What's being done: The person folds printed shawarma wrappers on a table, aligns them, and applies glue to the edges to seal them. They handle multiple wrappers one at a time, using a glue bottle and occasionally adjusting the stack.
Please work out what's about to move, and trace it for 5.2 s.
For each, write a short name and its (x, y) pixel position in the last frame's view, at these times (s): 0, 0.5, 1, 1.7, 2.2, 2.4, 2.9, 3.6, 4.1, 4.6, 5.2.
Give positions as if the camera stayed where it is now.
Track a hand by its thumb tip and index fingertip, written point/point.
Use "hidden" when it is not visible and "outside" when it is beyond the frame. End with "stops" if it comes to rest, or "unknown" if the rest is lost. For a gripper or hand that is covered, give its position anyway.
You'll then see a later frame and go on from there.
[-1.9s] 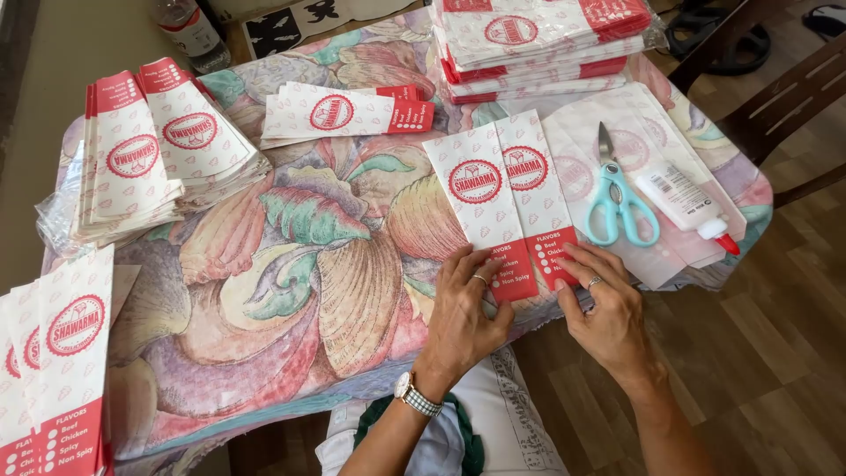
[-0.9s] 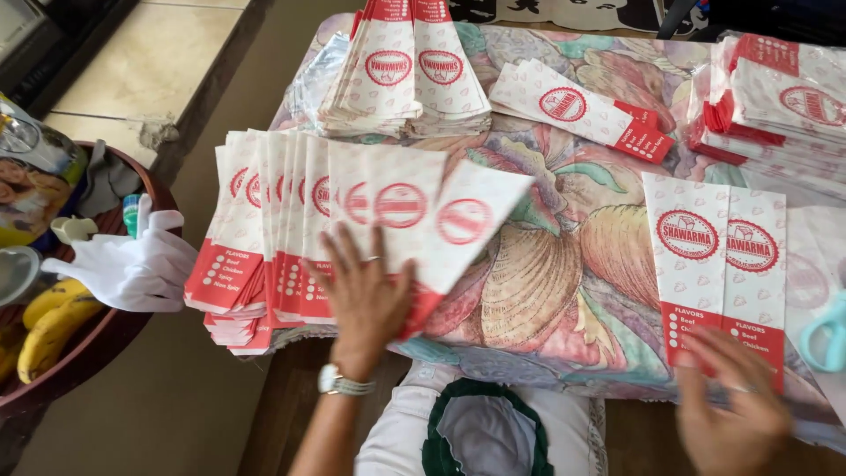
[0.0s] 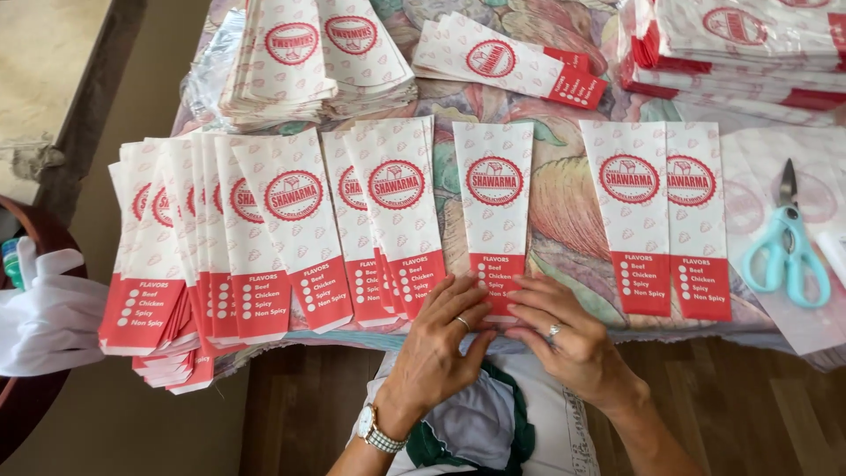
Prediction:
red and white shawarma wrapper: (494, 219) (493, 220) (494, 218) (580, 220) (589, 219) stops
red and white shawarma wrapper: (404, 218) (404, 218) (404, 218) (404, 218) (404, 218) (409, 217) (507, 209) (508, 220) (509, 219) (522, 217) (533, 220)
left hand: (496, 330)/(492, 302) (497, 317)/(496, 310) (478, 308)/(497, 298) (587, 314)/(600, 283) (517, 291)/(521, 264) (432, 304)/(446, 245) (515, 283)/(525, 264) (518, 322)/(513, 314) (500, 311)/(516, 299) (530, 311)/(549, 281) (478, 296)/(489, 273)
right hand: (505, 333)/(507, 306) (513, 320)/(512, 314) (522, 311)/(515, 303) (642, 312)/(651, 290) (634, 315)/(638, 294) (570, 307)/(571, 287) (549, 311)/(547, 292) (531, 323)/(533, 314) (537, 311)/(537, 306) (584, 310)/(593, 289) (569, 315)/(575, 290)

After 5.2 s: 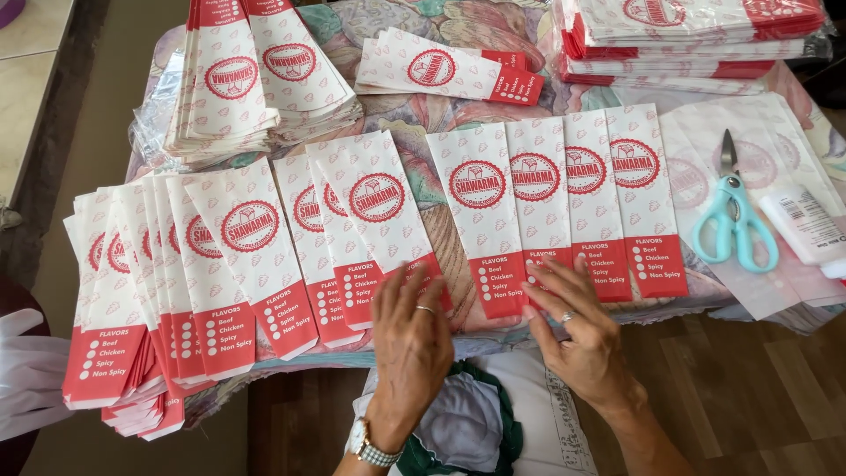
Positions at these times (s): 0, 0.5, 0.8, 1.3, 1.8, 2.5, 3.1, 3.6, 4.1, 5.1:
red and white shawarma wrapper: (390, 229) (423, 224) (424, 226) (423, 229) (425, 230) (420, 230) (431, 230) stops
red and white shawarma wrapper: (346, 238) (346, 238) (346, 238) (346, 238) (346, 238) (329, 234) (363, 240) (366, 244) (372, 240) (379, 236)
left hand: (432, 303)/(440, 279) (439, 305)/(445, 273) (440, 307)/(445, 275) (435, 336)/(435, 319) (431, 316)/(431, 310) (365, 313)/(368, 289) (399, 321)/(395, 291) (382, 345)/(380, 329) (370, 321)/(375, 319) (333, 333)/(327, 307)
right hand: (524, 310)/(525, 285) (484, 311)/(477, 288) (486, 313)/(480, 287) (449, 334)/(450, 319) (453, 317)/(459, 316) (461, 321)/(432, 302) (460, 321)/(430, 303) (397, 346)/(398, 328) (402, 324)/(402, 318) (404, 322)/(383, 312)

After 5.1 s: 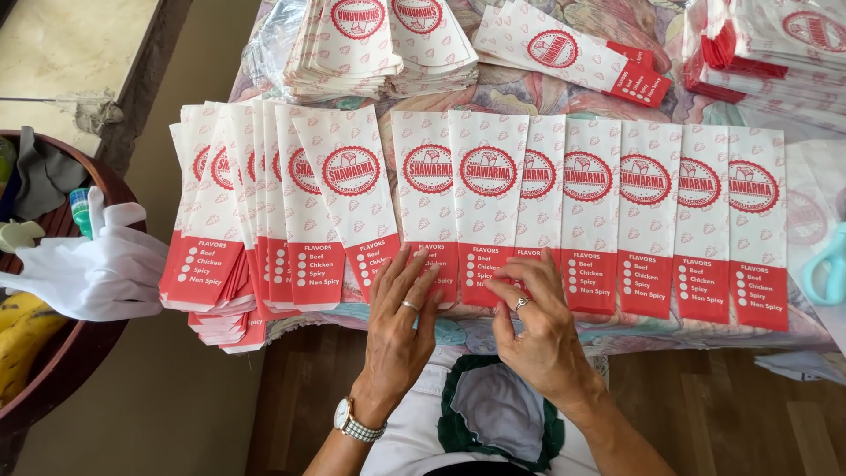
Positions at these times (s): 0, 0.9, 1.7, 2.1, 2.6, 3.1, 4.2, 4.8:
left hand: (432, 293)/(437, 266) (420, 292)/(414, 296) (419, 295)/(414, 298) (417, 298)/(408, 297) (421, 295)/(407, 302) (418, 297)/(410, 291) (381, 282)/(374, 256) (382, 296)/(372, 288)
right hand: (503, 298)/(489, 283) (436, 295)/(443, 293) (439, 296)/(445, 300) (436, 295)/(446, 299) (438, 295)/(446, 297) (436, 297)/(445, 297) (441, 301)/(429, 284) (442, 299)/(424, 283)

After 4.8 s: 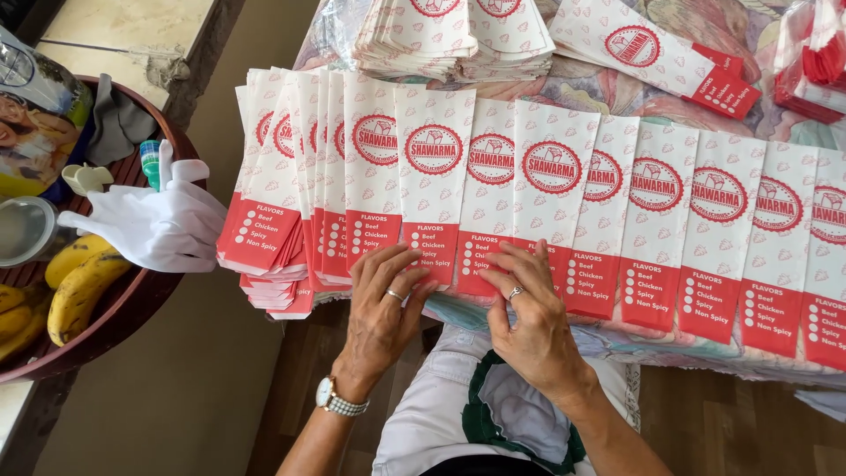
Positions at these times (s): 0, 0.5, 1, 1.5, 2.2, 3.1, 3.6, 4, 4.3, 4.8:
red and white shawarma wrapper: hidden hidden hidden hidden hidden hidden (290, 162) (265, 160) (272, 148) (388, 175)
stack of shawarma wrappers: (308, 184) (308, 184) (308, 184) (308, 184) (308, 184) (288, 190) (273, 200) (224, 193) stops
left hand: (438, 282)/(429, 272) (410, 290)/(417, 283) (415, 282)/(416, 278) (404, 276)/(416, 273) (409, 282)/(436, 261) (355, 247)/(310, 217) (305, 226)/(280, 183) (230, 216)/(223, 205) (237, 199)/(237, 185) (379, 239)/(363, 236)
right hand: (496, 292)/(480, 274) (433, 295)/(439, 283) (431, 284)/(440, 284) (443, 280)/(443, 275) (496, 272)/(484, 259) (414, 293)/(417, 266) (388, 289)/(393, 258) stops

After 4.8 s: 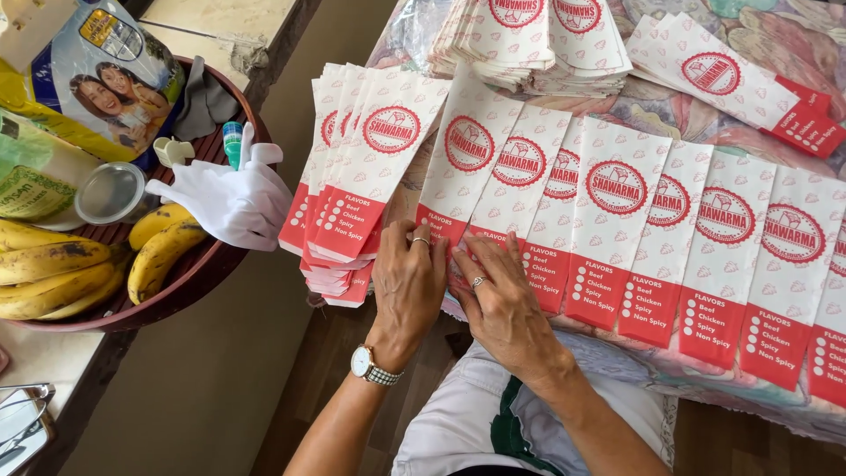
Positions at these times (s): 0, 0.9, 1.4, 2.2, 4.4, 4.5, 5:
left hand: (443, 237)/(427, 233) (446, 252)/(447, 236) (425, 273)/(433, 262) (430, 257)/(430, 252) (431, 249)/(445, 214) (448, 247)/(464, 219) (839, 348)/(845, 359)
right hand: (450, 286)/(454, 251) (479, 288)/(483, 265) (442, 277)/(447, 271) (451, 266)/(454, 261) outside outside unknown

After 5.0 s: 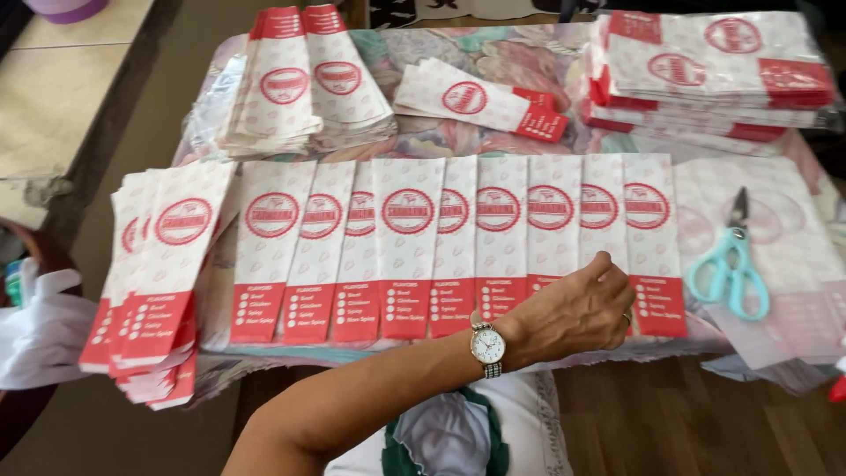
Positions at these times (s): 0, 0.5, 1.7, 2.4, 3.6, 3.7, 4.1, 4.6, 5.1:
white glue bottle with red nozzle: outside outside (768, 355) (823, 369) (829, 380) outside (817, 378) (712, 352) (706, 350)
left hand: (592, 305)/(599, 312) (657, 330)/(661, 335) (664, 355)/(684, 321) (682, 360)/(673, 328) (658, 327)/(666, 336) (657, 327)/(665, 335) (613, 305)/(627, 318) (611, 357)/(625, 324) (606, 356)/(626, 323)

